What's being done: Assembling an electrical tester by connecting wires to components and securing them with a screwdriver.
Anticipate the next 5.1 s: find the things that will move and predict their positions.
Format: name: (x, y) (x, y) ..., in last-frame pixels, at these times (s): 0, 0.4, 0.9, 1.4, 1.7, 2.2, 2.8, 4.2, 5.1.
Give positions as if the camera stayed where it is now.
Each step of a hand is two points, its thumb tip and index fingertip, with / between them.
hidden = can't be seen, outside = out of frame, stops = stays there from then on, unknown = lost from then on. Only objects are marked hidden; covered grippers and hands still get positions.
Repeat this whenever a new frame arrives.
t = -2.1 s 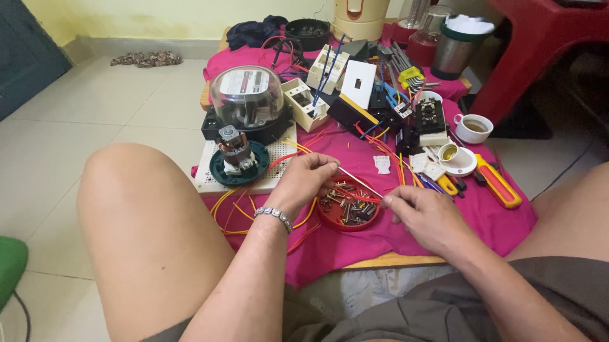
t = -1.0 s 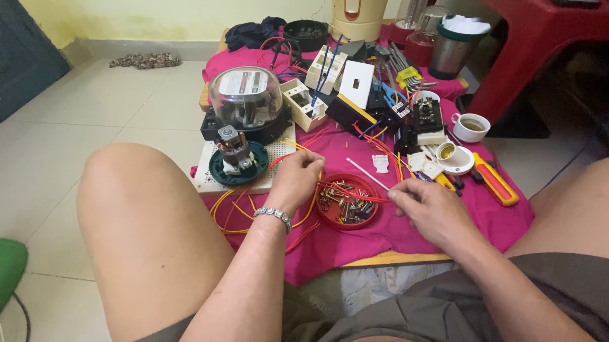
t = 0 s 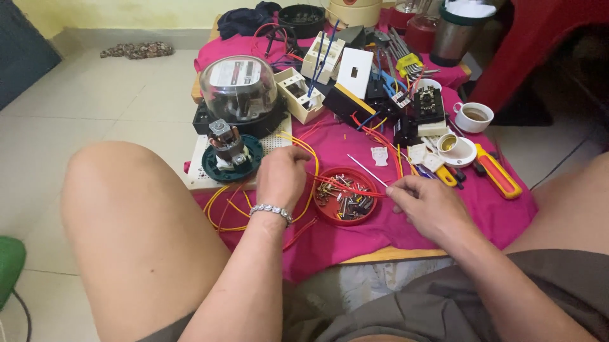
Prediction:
long screwdriver with red handle: (384, 184) (382, 185) (376, 181) (367, 194) (368, 193) (367, 194) (366, 201) (367, 196) (367, 193)
bunch of red wires: (356, 191) (354, 189) (351, 175) (349, 167) (356, 166) (349, 147) (348, 146) (353, 154) (355, 159)
left hand: (301, 163)/(312, 161) (293, 171)/(307, 166) (306, 171)/(308, 168) (310, 166)/(309, 165) (322, 166)/(321, 179) (313, 147)/(312, 160) (317, 147)/(315, 156) (324, 157)/(324, 163) (331, 160)/(332, 164)
right hand: (394, 194)/(392, 198) (391, 198)/(382, 190) (386, 191)/(378, 180) (374, 205)/(368, 194) (376, 204)/(370, 194) (375, 204)/(369, 198) (368, 203)/(358, 202) (375, 207)/(372, 205) (377, 201)/(372, 206)

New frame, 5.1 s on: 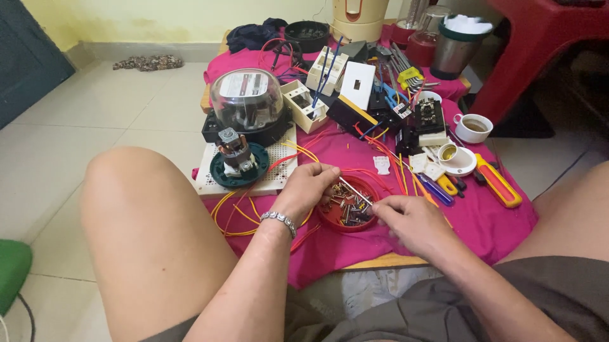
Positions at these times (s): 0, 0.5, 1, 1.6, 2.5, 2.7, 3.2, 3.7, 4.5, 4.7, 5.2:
long screwdriver with red handle: (371, 204) (371, 204) (407, 187) (419, 180) (424, 180) (420, 181) (413, 183) (412, 186) (404, 183) (389, 177) (394, 191)
bunch of red wires: (360, 171) (360, 170) (373, 176) (389, 159) (390, 158) (388, 159) (382, 165) (381, 168) (377, 169) (366, 200) (361, 197)
left hand: (337, 171)/(337, 176) (334, 168)/(336, 174) (340, 169)/(343, 173) (340, 170)/(341, 175) (342, 206)/(338, 195) (322, 169)/(321, 165) (340, 168)/(338, 172) (324, 182)/(322, 179) (331, 178)/(330, 175) (318, 157)/(320, 152) (322, 154)/(322, 148)
right hand: (381, 212)/(376, 217) (377, 212)/(375, 210) (392, 192)/(389, 183) (398, 186)/(399, 180) (398, 179)/(400, 178) (394, 184)/(397, 182) (389, 188)/(391, 186) (388, 189)/(390, 187) (385, 189)/(386, 186) (391, 173)/(379, 195) (381, 195)/(371, 186)

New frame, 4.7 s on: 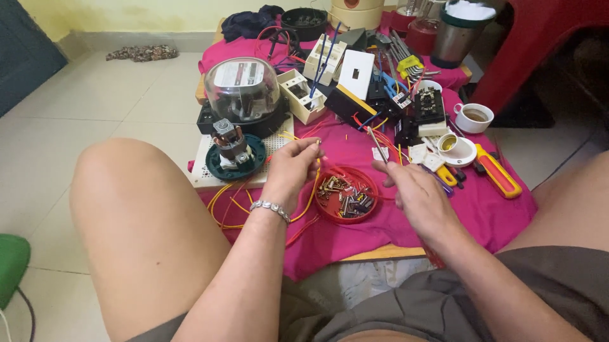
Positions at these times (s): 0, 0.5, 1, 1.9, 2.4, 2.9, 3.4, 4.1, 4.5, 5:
long screwdriver with red handle: (387, 166) (392, 181) (376, 187) (371, 185) stops
small metal screw: (319, 143) (326, 141) (334, 151) (340, 156) (343, 159) stops
left hand: (315, 147)/(317, 142) (319, 144)/(319, 138) (329, 151)/(333, 150) (334, 156)/(339, 157) (341, 158)/(340, 158) stops
right hand: (389, 162)/(377, 185) (379, 185)/(368, 176) (376, 197)/(367, 184) (377, 195)/(369, 186) (381, 195)/(377, 191) (378, 195)/(374, 191) (379, 194)/(373, 190) (380, 193)/(371, 192) (382, 193)/(370, 194) (381, 190)/(366, 187)

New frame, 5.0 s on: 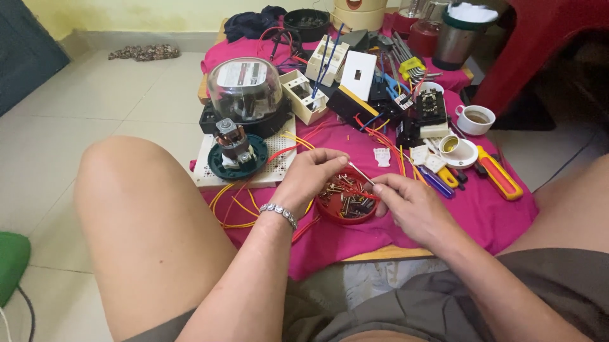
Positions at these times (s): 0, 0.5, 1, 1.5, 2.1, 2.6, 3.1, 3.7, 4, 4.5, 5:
long screwdriver with red handle: (374, 184) (386, 179) (399, 170) (414, 167) (408, 171) (410, 179) (411, 195) (391, 176) (388, 176) (383, 186) (388, 192)
yellow and black socket box: (353, 106) (353, 106) (353, 106) (354, 102) (351, 108) (349, 108) (349, 108) (329, 126) (307, 139) (313, 132) (309, 136)
bunch of red wires: (360, 193) (366, 196) (378, 196) (338, 139) (244, 161) (276, 148) (276, 148) (277, 145) (256, 137) (254, 179) (255, 183)
left hand: (346, 161)/(345, 159) (339, 176)/(337, 170) (367, 198)/(361, 186) (302, 134)/(303, 130) (220, 160)/(220, 156) (278, 170)/(283, 158) (318, 177)/(311, 157) (276, 154)/(277, 154) (259, 148)/(246, 136) (323, 160)/(321, 137) (316, 157)/(294, 133)
right hand: (383, 190)/(368, 187) (392, 186)/(382, 183) (404, 178)/(396, 177) (413, 174)/(408, 171) (408, 176)/(404, 172) (411, 182)/(408, 175) (409, 203)/(407, 186) (396, 182)/(390, 168) (385, 185)/(383, 175) (371, 195)/(380, 191) (385, 202)/(387, 187)

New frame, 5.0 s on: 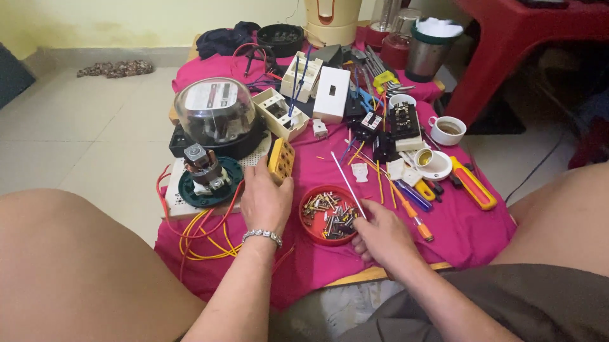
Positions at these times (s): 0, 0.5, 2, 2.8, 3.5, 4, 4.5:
long screwdriver with red handle: (363, 213) (374, 206) (359, 224) (356, 237) (353, 236) (355, 238) (351, 230)
yellow and black socket box: (281, 161) (287, 165) (293, 166) (301, 171) (299, 171) (298, 170) (302, 173)
bunch of red wires: (226, 213) (218, 200) (219, 204) stops
left hand: (289, 181)/(266, 158) (287, 185)/(272, 161) (292, 187)/(281, 167) (296, 197)/(290, 170) (296, 197)/(289, 172) stops
right hand: (360, 224)/(362, 207) (370, 216)/(375, 199) (366, 236)/(358, 217) (373, 242)/(352, 230) (361, 250)/(347, 234) (371, 238)/(353, 241) (370, 261)/(360, 228)

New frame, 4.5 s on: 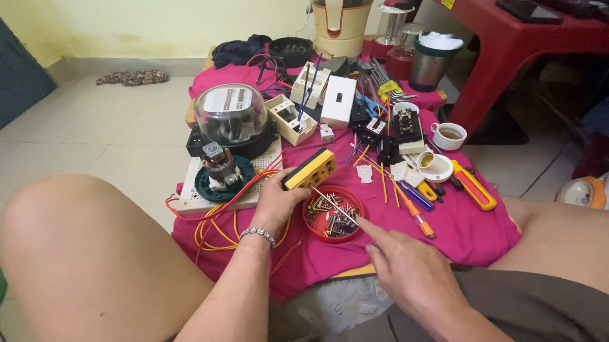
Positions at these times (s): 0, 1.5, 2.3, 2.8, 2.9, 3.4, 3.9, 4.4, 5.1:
long screwdriver with red handle: (356, 223) (368, 234) (367, 228) (367, 227) (366, 223) (366, 227) (361, 231) (364, 228) (360, 222)
right hand: (374, 253)/(365, 222) (377, 247)/(365, 229) (388, 240)/(374, 236) (382, 249)/(375, 231) (384, 251)/(375, 228) (379, 247)/(374, 231) (381, 248)/(370, 237) (378, 254)/(371, 232) (378, 251)/(367, 225)

